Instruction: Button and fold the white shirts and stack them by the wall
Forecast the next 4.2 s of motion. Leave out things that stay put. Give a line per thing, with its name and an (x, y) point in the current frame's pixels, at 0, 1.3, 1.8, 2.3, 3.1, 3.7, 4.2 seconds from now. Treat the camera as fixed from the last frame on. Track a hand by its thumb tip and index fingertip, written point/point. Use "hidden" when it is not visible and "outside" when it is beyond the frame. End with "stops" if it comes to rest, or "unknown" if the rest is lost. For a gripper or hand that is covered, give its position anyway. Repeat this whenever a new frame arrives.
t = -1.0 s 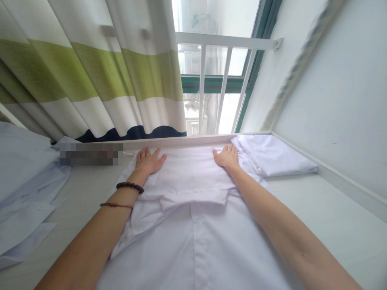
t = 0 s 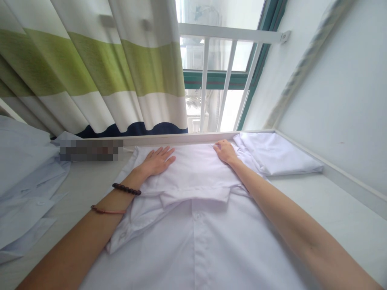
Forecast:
left hand: (173, 158)/(173, 150) (169, 151)/(161, 144) (173, 151)/(175, 144) (192, 158)/(188, 147) unknown
right hand: (215, 146)/(214, 145) (209, 146)/(219, 141) (204, 149)/(198, 144) (196, 154)/(198, 146) unknown

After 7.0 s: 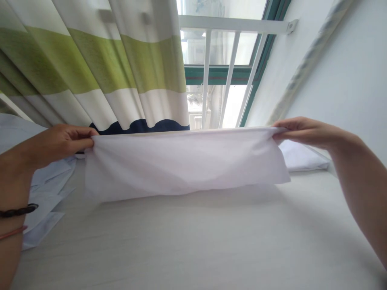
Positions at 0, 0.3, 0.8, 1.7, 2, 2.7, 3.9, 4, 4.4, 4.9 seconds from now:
white button-up shirt: (187, 163) (190, 157) (190, 163) (191, 179) (190, 180) (185, 172) (184, 190) (183, 190) (182, 184) (186, 184)
left hand: (101, 131)/(99, 140) (131, 136)/(136, 130) (178, 158)/(176, 149) (143, 164)/(149, 156) (139, 164)/(140, 163) unknown
right hand: (271, 137)/(266, 138) (240, 132)/(234, 125) (205, 161)/(205, 152) (239, 158)/(242, 156) (239, 147)/(242, 147) (233, 143)/(232, 138) (230, 154)/(227, 153) (230, 152)/(227, 152) (225, 150)/(223, 150) (201, 154)/(201, 145)

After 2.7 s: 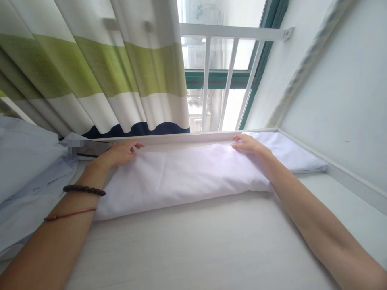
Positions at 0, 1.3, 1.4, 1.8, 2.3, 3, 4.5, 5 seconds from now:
white button-up shirt: (186, 175) (185, 192) (184, 192) (183, 186) (187, 187) (187, 187) (187, 187) (189, 181)
right hand: (233, 145)/(232, 141) (230, 156)/(227, 155) (230, 154)/(228, 154) (225, 152)/(223, 152) (202, 156)/(201, 148) (217, 152)/(219, 148) (226, 153)/(227, 150) (238, 148)/(238, 140)

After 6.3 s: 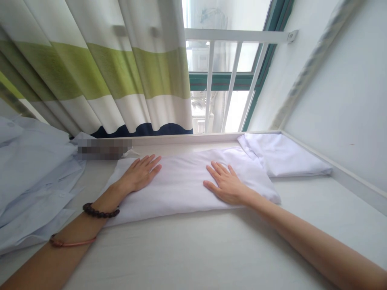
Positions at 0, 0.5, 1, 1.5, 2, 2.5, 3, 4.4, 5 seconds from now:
white button-up shirt: (190, 184) (190, 184) (190, 184) (190, 184) (190, 184) (190, 184) (190, 184) hidden (199, 176)
left hand: (159, 167)/(159, 158) (169, 166)/(169, 157) (159, 174)/(157, 162) (158, 173)/(148, 161) (174, 180)/(170, 165) (176, 191)/(179, 175) (147, 178)/(140, 165) (181, 187)/(185, 173) (166, 182)/(171, 170)
right hand: (205, 180)/(208, 166) (194, 161)/(197, 153) (218, 156)/(224, 149) (198, 162)/(202, 154) (203, 167)/(211, 154) (205, 184)/(205, 170) (220, 164)/(225, 154) unknown

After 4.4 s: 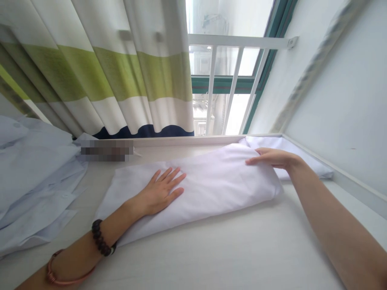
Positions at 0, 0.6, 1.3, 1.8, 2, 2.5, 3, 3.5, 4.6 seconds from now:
white button-up shirt: hidden (203, 178) (142, 193) (156, 190) (169, 186) (169, 188) (171, 187) (170, 185) (169, 189)
left hand: (183, 189)/(187, 175) (169, 184)/(174, 172) (130, 156)/(145, 168) (152, 166)/(153, 165) (155, 162)/(149, 156) (160, 165)/(155, 169) (156, 167)/(146, 182) (151, 157)/(153, 156) (149, 167)/(144, 156)

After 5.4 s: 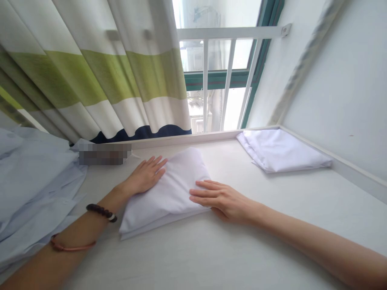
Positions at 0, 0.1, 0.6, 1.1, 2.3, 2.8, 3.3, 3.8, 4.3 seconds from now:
white button-up shirt: (169, 192) (168, 192) (174, 199) (188, 209) (203, 187) (202, 185) (199, 170) stops
left hand: (165, 169)/(168, 160) (174, 165)/(177, 157) (200, 161)/(203, 154) (185, 166)/(186, 157) (180, 178)/(185, 169) (170, 198)/(175, 187) (172, 178)/(174, 171) (170, 180)/(175, 181) (176, 178)/(182, 179)
right hand: (212, 205)/(190, 200) (211, 205)/(190, 200) (222, 204)/(199, 202) (212, 168)/(210, 166) (208, 162)/(211, 150) (223, 208)/(209, 186) (224, 198)/(212, 181) (225, 174)/(223, 178) (225, 174)/(223, 178)

